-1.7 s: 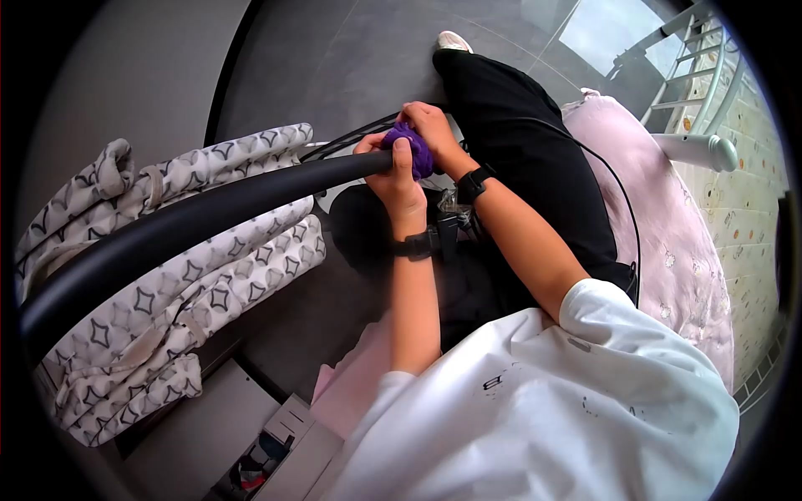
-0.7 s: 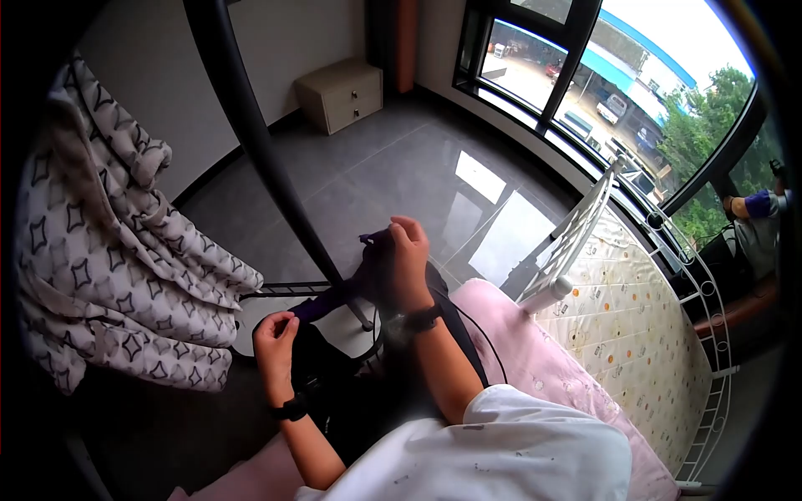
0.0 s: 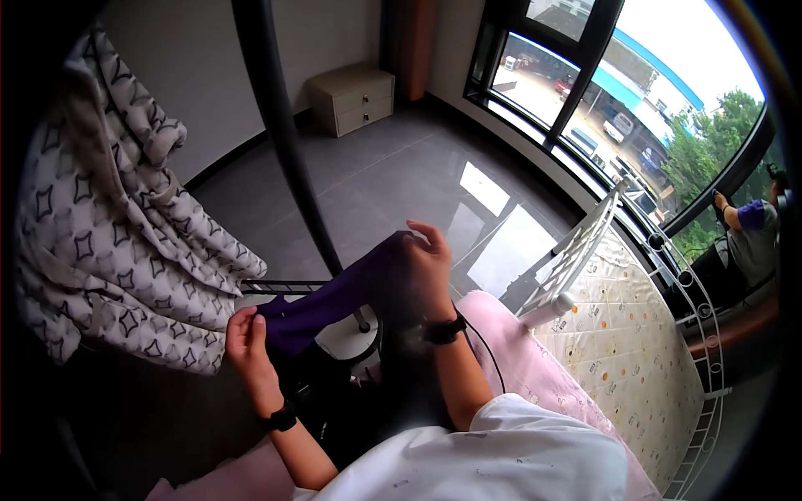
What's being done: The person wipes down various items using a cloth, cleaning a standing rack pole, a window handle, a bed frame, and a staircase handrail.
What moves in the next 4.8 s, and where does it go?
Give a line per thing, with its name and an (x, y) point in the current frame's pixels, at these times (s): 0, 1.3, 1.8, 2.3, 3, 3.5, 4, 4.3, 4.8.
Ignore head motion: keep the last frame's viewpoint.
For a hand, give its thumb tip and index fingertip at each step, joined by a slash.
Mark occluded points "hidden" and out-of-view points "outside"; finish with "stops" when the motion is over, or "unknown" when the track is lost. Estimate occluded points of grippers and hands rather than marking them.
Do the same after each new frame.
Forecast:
purple cloth: (336, 298) (347, 277) (320, 289) (332, 289) (317, 289) (328, 289) (317, 310) (321, 302) (309, 299)
left hand: (257, 317)/(249, 306) (319, 251)/(340, 252) (252, 282)/(243, 278) (262, 308)/(256, 302) (250, 309)/(222, 297) (253, 306)/(244, 288) (262, 317)/(235, 291) (252, 321)/(234, 296) (243, 315)/(222, 298)
right hand: (407, 239)/(410, 226) (346, 256)/(342, 260) (376, 242)/(381, 229) (409, 233)/(406, 226) (384, 249)/(387, 226) (403, 243)/(399, 225) (375, 246)/(375, 224) (392, 242)/(393, 227) (376, 255)/(379, 224)

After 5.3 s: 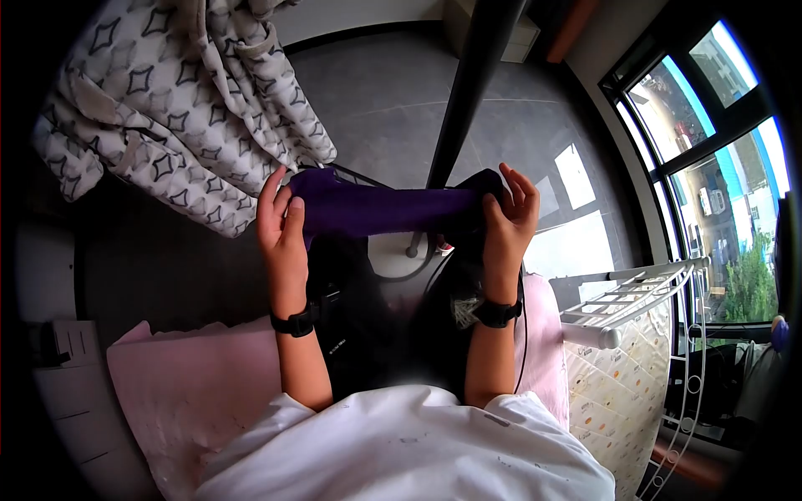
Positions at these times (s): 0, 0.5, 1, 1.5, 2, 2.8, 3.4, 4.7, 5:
purple cloth: (395, 209) (364, 197) (393, 198) (479, 179) (464, 197) (467, 189) (425, 204) (402, 185) (441, 133)
left hand: (300, 198)/(282, 169) (264, 209)/(249, 176) (284, 212)/(254, 170) (407, 142)/(404, 115) (362, 155)/(348, 140) (482, 146)/(461, 120) (468, 158)/(458, 159) (372, 176)/(369, 146) (415, 105)/(415, 64)
right hand: (492, 198)/(511, 172) (471, 184)/(494, 161) (520, 188)/(541, 169) (573, 213)/(582, 210) (570, 211)/(577, 208) (504, 191)/(506, 175) (438, 189)/(432, 182) (442, 200)/(436, 188) (448, 189)/(451, 169)

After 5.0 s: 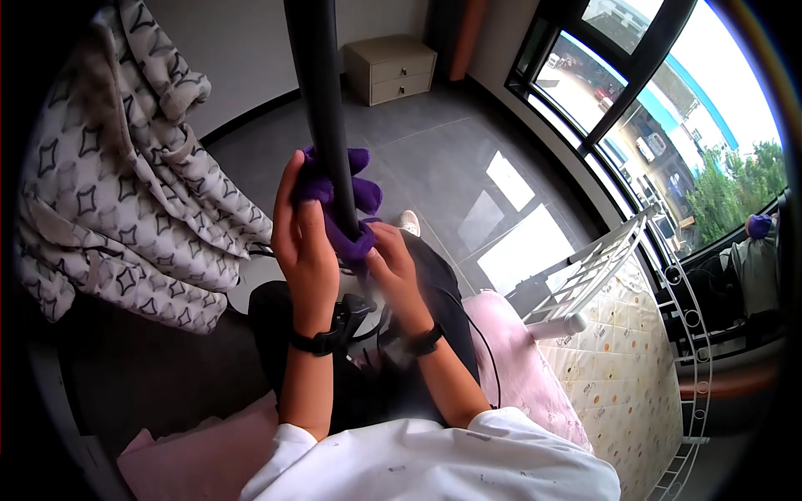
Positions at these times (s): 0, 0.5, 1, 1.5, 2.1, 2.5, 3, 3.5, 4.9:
purple cloth: (341, 207) (368, 207) (358, 233) (366, 248) (373, 225) (358, 246) (361, 254) (367, 249) (352, 253)
left hand: (304, 198)/(298, 159) (313, 162)/(349, 166) (319, 203)/(357, 203) (375, 233)/(368, 231) (363, 218)/(374, 182) (375, 229)/(371, 206) (360, 242)/(360, 216) (360, 250)/(346, 254) (329, 245)/(331, 233)
right hand: (367, 249)/(365, 230) (356, 252)/(358, 229) (357, 258)/(374, 231) (364, 264)/(361, 256) (369, 264)/(368, 246) (363, 268)/(362, 252) (363, 269)/(362, 259) (369, 267)/(367, 258) (368, 259)/(367, 260)

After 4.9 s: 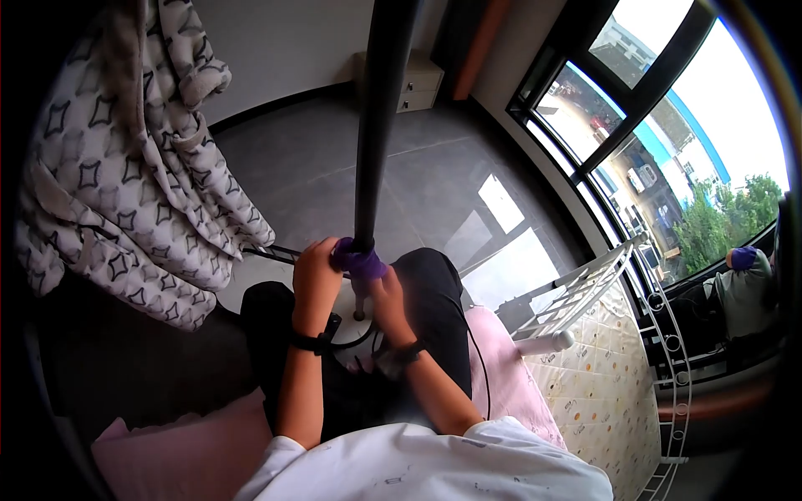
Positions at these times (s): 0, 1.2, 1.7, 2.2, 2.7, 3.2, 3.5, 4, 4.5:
purple cloth: (358, 262) (373, 226) (376, 239) (383, 214) (370, 228) (357, 247) (363, 249) (374, 263) (400, 292)
left hand: (338, 253)/(341, 241) (392, 203)/(386, 201) (401, 254)/(372, 226) (419, 187)/(385, 154) (411, 184)/(387, 161) (367, 256)/(349, 236) (376, 262)/(360, 262) (378, 270)/(364, 268) (394, 297)/(393, 284)
right hand: (373, 270)/(370, 270) (366, 252)/(365, 235) (357, 277)/(364, 265) (355, 265)/(364, 253) (359, 281)/(376, 244) (370, 273)/(373, 274) (332, 310)/(334, 300) (355, 340)/(357, 333) (371, 295)/(379, 267)

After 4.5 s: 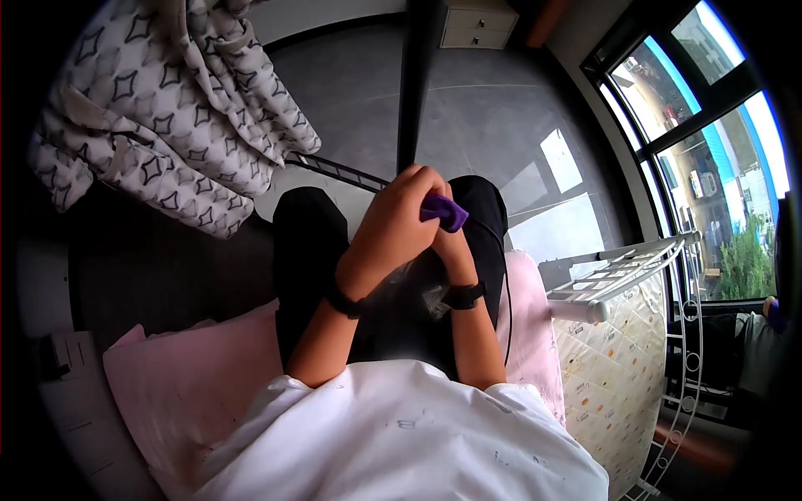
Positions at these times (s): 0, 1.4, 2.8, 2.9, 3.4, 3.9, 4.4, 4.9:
purple cloth: (441, 210) (418, 109) (390, 70) (397, 38) (447, 107) (465, 44) (434, 39) (410, 27)
left hand: (433, 211)/(434, 194) (346, 155)/(353, 142) (341, 49)/(328, 39) (334, 25)/(321, 18) (432, 139)/(413, 120) (373, 126)/(361, 110) (423, 110)/(384, 65) (447, 110)/(428, 77)
right hand: (410, 211)/(424, 183) (422, 90)/(419, 76) (488, 43)/(466, 13) (500, 27)/(481, 1) (478, 109)/(489, 71) outside outside outside

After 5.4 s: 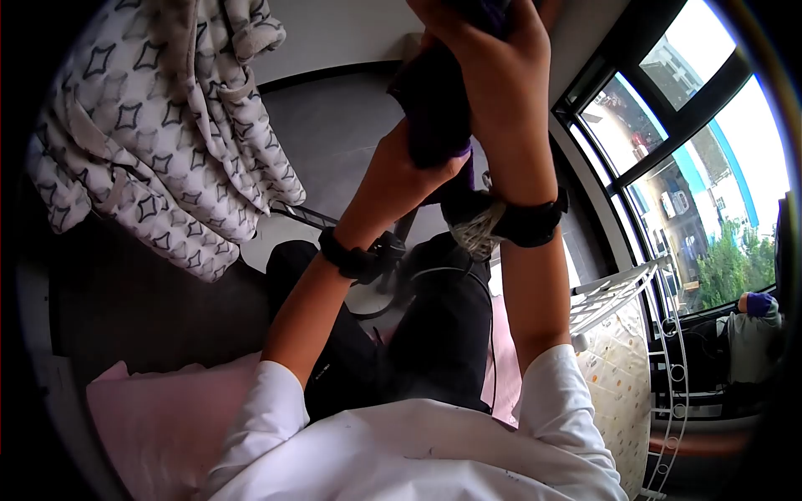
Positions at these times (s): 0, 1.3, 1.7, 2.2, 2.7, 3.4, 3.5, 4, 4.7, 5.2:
purple cloth: (439, 100) (413, 148) (409, 159) (385, 231) (382, 240) (403, 147) (399, 151) (399, 203) (392, 232) (390, 230)
left hand: (459, 158)/(443, 131) (445, 186)/(443, 169) (433, 211)/(426, 191) (415, 248)/(407, 220) (408, 246)/(402, 224) (444, 205)/(422, 156) (436, 206)/(414, 163) (421, 225)/(409, 193) (409, 243)/(401, 217) (408, 240)/(402, 219)
right hand: (417, 4)/outside (384, 64)/(413, 28) (395, 133)/(418, 104) (377, 224)/(394, 201) (371, 240)/(386, 217) (393, 136)/(422, 95) (389, 142)/(418, 102) (383, 190)/(409, 153) (376, 218)/(393, 194) (381, 222)/(400, 198)

